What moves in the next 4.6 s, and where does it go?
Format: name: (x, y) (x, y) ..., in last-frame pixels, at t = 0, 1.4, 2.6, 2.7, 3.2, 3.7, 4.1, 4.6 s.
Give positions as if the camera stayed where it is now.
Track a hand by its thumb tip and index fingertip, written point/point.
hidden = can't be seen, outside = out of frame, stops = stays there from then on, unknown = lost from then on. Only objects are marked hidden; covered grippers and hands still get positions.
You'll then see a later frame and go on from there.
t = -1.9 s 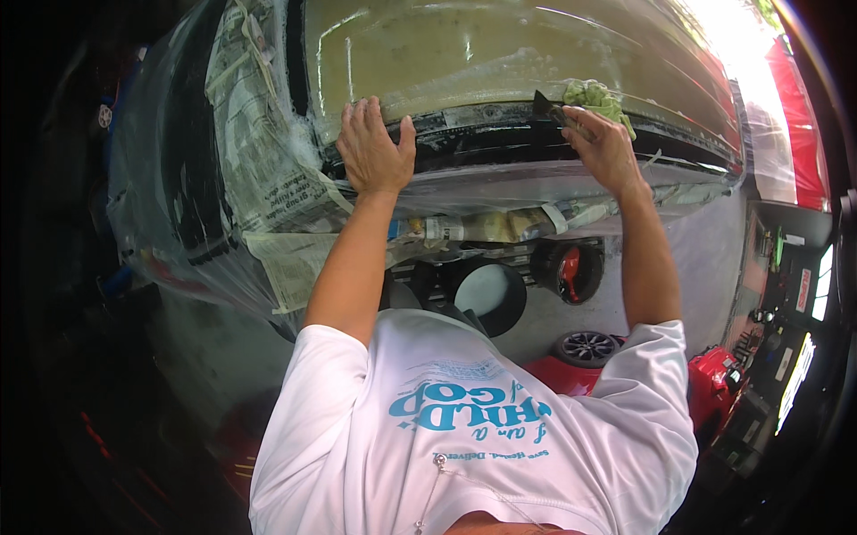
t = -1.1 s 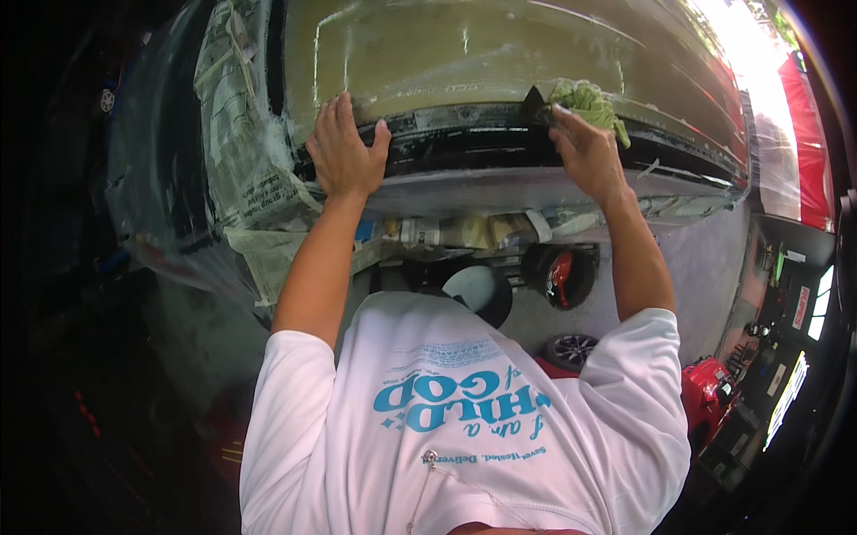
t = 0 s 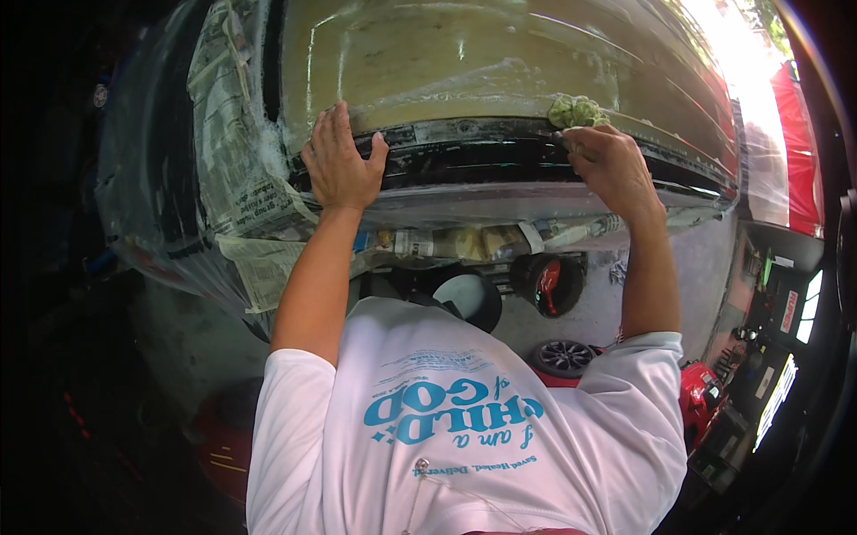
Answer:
metal scraper with wooden handle: (562, 135) (547, 143) (545, 149) (546, 135) (557, 149) (552, 150) (535, 144) (533, 144)
right hand: (576, 151)/(570, 132) (549, 158)/(548, 147) (546, 161)/(547, 147) (550, 154)/(551, 139) (559, 160)/(558, 148) (557, 156)/(556, 146) (538, 163)/(539, 146) (533, 159)/(534, 144)

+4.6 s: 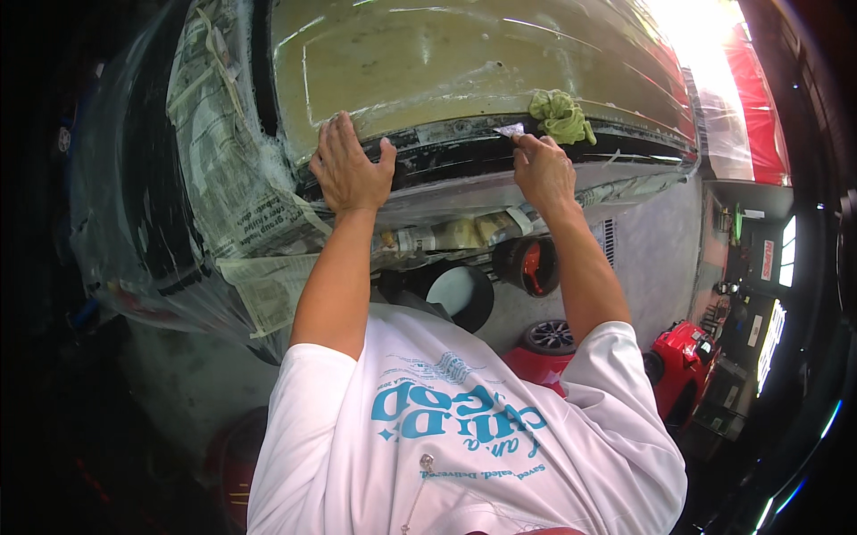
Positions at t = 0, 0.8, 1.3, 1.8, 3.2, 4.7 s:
metal scraper with wooden handle: (517, 136) (517, 134) (516, 139) (514, 140) (521, 136) (499, 134)
right hand: (519, 149)/(517, 136) (513, 144)/(524, 125) (513, 145)/(521, 128) (513, 141)/(518, 138) (517, 147)/(521, 140) (500, 145)/(502, 139)

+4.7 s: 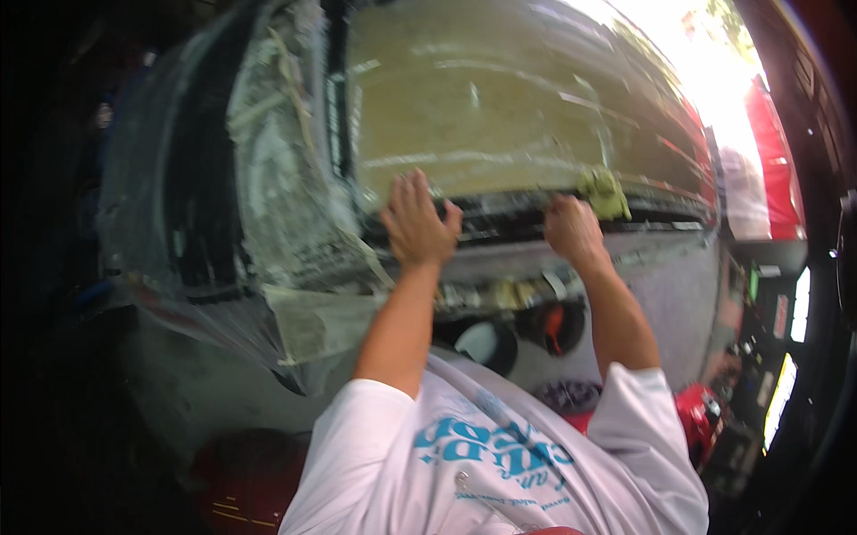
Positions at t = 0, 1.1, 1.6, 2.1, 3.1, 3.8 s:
metal scraper with wooden handle: (552, 203) (563, 207) (575, 208) (556, 210) (573, 215) (562, 200)
right hand: (552, 214)/(553, 208) (564, 213)/(563, 206) (573, 218)/(576, 213) (554, 222)/(557, 214) (569, 222)/(573, 215) (569, 208)/(572, 197)

